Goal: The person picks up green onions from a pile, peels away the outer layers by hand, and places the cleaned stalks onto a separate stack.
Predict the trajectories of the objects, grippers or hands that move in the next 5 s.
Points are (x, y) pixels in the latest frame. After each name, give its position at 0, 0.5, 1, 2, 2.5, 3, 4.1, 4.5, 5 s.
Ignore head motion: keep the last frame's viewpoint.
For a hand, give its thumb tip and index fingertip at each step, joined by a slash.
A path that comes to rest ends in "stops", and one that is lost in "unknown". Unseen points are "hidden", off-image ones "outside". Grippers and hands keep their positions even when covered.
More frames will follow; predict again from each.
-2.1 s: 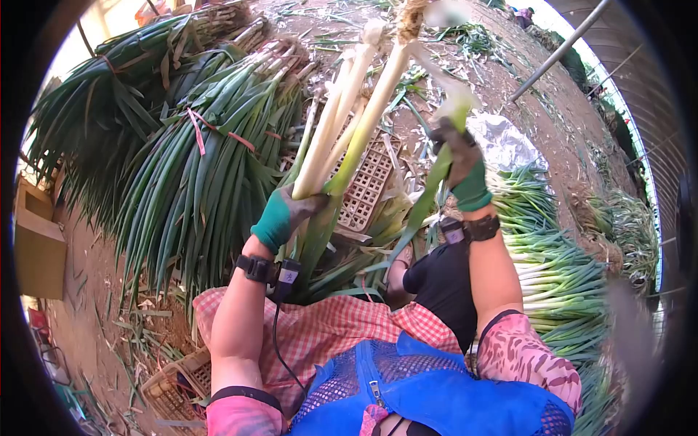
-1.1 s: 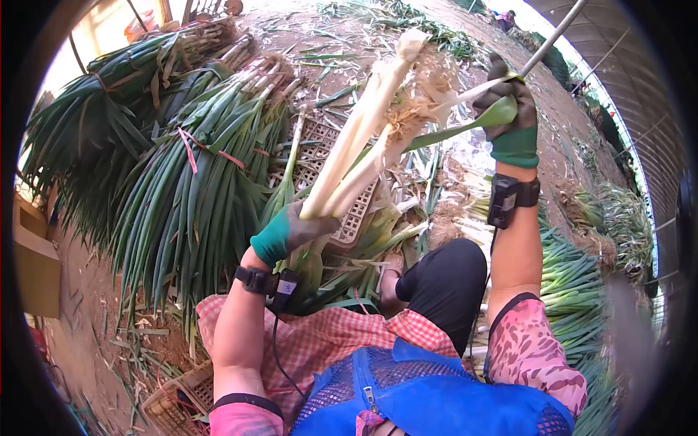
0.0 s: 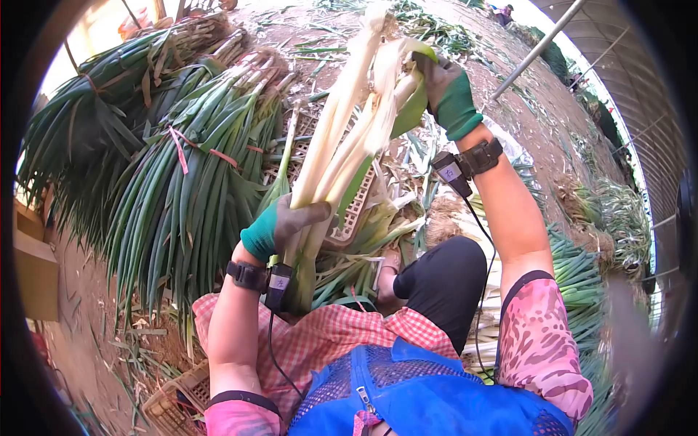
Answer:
bunch of green onions: (311, 196) (297, 209) (321, 211) (301, 213) (288, 199) (288, 198) (311, 207) (305, 206) (289, 194)
green onion outer leaf: (412, 107) (421, 97) (457, 123) hidden hidden hidden hidden hidden hidden
green onion outer leaf: hidden hidden hidden (383, 205) (379, 207) (382, 6) hidden hidden hidden
left hand: (327, 210)/(331, 204) (310, 223)/(315, 215) (335, 228)/(331, 222) (305, 235)/(310, 225) (302, 211)/(301, 208) (303, 209)/(303, 209) (329, 216)/(323, 205) (321, 213)/(320, 203) (300, 195)/(301, 187)
right hand: (413, 65)/(409, 57) (466, 42)/(469, 36) (449, 65)/(437, 48) (381, 154)/(371, 158) (386, 243)/(380, 235) (436, 42)/(435, 33) (400, 16)/(405, 24) (341, 174)/(329, 151) (323, 173)/(316, 163)

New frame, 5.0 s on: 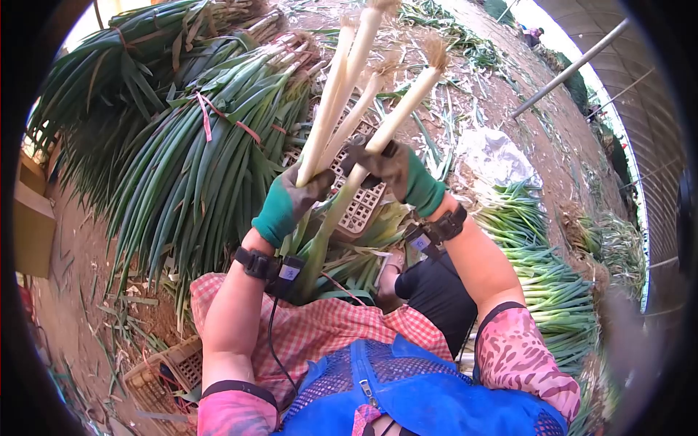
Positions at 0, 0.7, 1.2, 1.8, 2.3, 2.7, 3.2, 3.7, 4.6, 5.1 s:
bunch of green onions: (322, 174) (329, 185) (402, 223) (639, 258) (526, 346) (524, 341) (516, 339) hidden hidden hidden
bunch of green onions: hidden hidden hidden hidden hidden hidden hidden hidden (374, 238) (350, 189)
left hand: (331, 178)/(331, 170) (347, 205)/(343, 187) (399, 245)/(400, 223) (333, 227)/(333, 212) (321, 237)/(317, 230) (321, 237)/(319, 230) (330, 236)/(328, 229) (342, 229)/(337, 216) (328, 234)/(321, 217) (358, 213)/(354, 197)
right hand: (360, 159)/(352, 148) (354, 148)/(348, 140) (440, 194)/(412, 169) (638, 279)/(650, 270) (503, 341)/(503, 348) (511, 333)/(512, 343) (532, 316)/(539, 325) (403, 217)/(403, 215) (366, 238)/(363, 234) (386, 195)/(386, 196)

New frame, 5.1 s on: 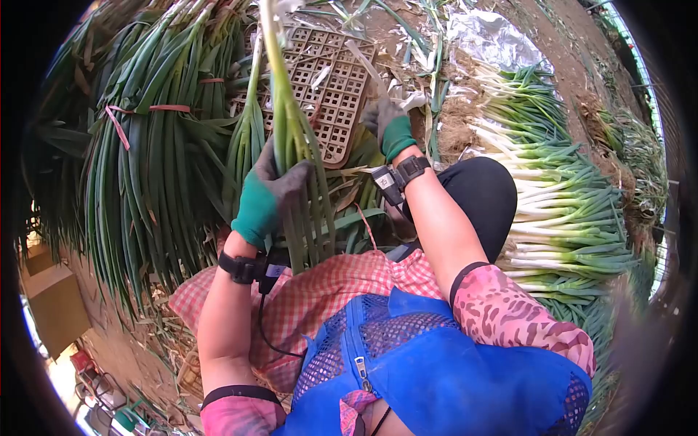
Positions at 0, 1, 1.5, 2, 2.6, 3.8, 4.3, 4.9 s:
bunch of green onions: (288, 131) (256, 140) (257, 121) (264, 143) (221, 186) (239, 149) (265, 152) (158, 174)
left hand: (306, 161)/(299, 137) (272, 150)/(252, 144) (270, 125)/(267, 121) (285, 141)/(283, 148) (227, 139)/(232, 138) (247, 137)/(253, 130) (281, 124)/(280, 109) (146, 153)/(161, 137)
right hand: (362, 108)/(363, 109) (379, 149)/(364, 136) (383, 135)/(372, 127) (371, 138)/(370, 128) (270, 210)/(266, 201) (369, 128)/(374, 125) (299, 81)/(328, 68) (371, 232)/(363, 214)

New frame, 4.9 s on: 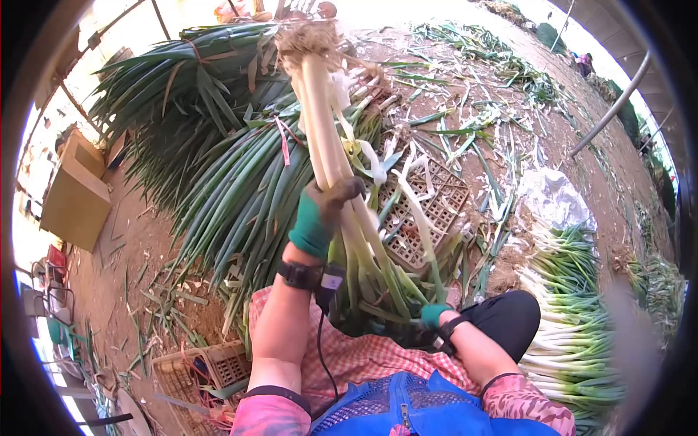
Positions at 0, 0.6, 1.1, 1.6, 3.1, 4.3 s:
bunch of green onions: (345, 202) (400, 239) (401, 242) (408, 241) (420, 244) (424, 250)
left hand: (354, 184)/(356, 181) (405, 254)/(412, 244) (418, 255)/(413, 249) (416, 250)/(403, 236) (420, 259)/(406, 220) (422, 270)/(405, 226)
right hand: (421, 329)/(418, 315) (443, 180)/(434, 172) (532, 146)/(514, 139) (471, 160)/(465, 139) (445, 195)/(444, 181) (433, 214)/(424, 205)

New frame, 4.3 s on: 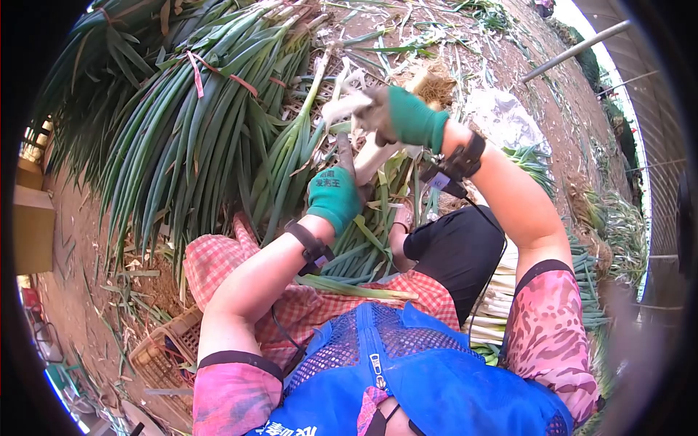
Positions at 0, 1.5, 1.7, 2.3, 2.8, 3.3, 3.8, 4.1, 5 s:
bunch of green onions: (365, 166) (324, 134) (337, 149) (333, 152) (339, 153) (325, 134) (391, 140) (599, 109) (554, 316)
left hand: (365, 188)/(340, 140) (338, 137)/(350, 125) (347, 161)/(365, 148) (343, 167)/(356, 156) (345, 171)/(356, 159) (339, 130)/(344, 131) (397, 168)/(391, 126) (341, 195)/(341, 180) (339, 205)/(337, 198)
right hand: (372, 123)/(360, 114) (362, 64)/(378, 30) (368, 58)/(370, 47) (381, 38)/(371, 35) (388, 49)/(391, 42) (395, 79)/(359, 37) (492, 27)/(491, 22) (658, 151)/(661, 135) (528, 313)/(521, 313)

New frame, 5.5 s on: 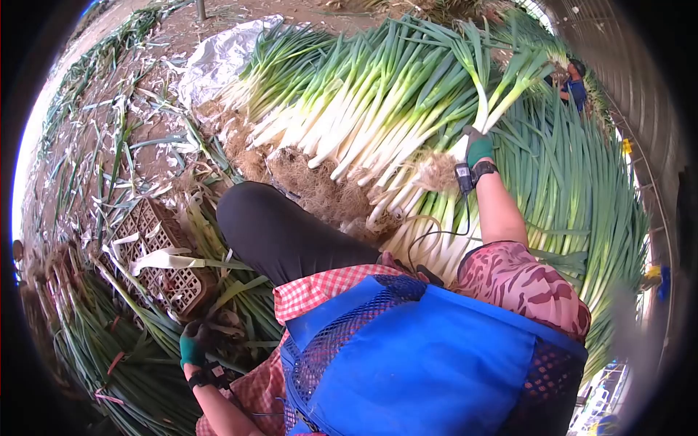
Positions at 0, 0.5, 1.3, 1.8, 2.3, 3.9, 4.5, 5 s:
bunch of green onions: (487, 114) (456, 144) hidden hidden hidden hidden hidden hidden
single green onion: hidden hidden (450, 112) (233, 208) (226, 229) (223, 283) (218, 300) (218, 296)
left hand: (204, 326)/(203, 321) (206, 330)/(205, 327) (174, 293)/(170, 286) (173, 206)/(192, 193) (170, 236)/(175, 219) (175, 289)/(185, 268) (170, 304)/(168, 275) (170, 294)/(179, 268)
right hand: (463, 129)/(462, 132) (429, 172)/(433, 180) (422, 143)/(419, 141) (337, 249)/(342, 243) (335, 269)/(338, 259) (236, 183)/(224, 189) (211, 306)/(199, 290) (208, 285)/(201, 277)

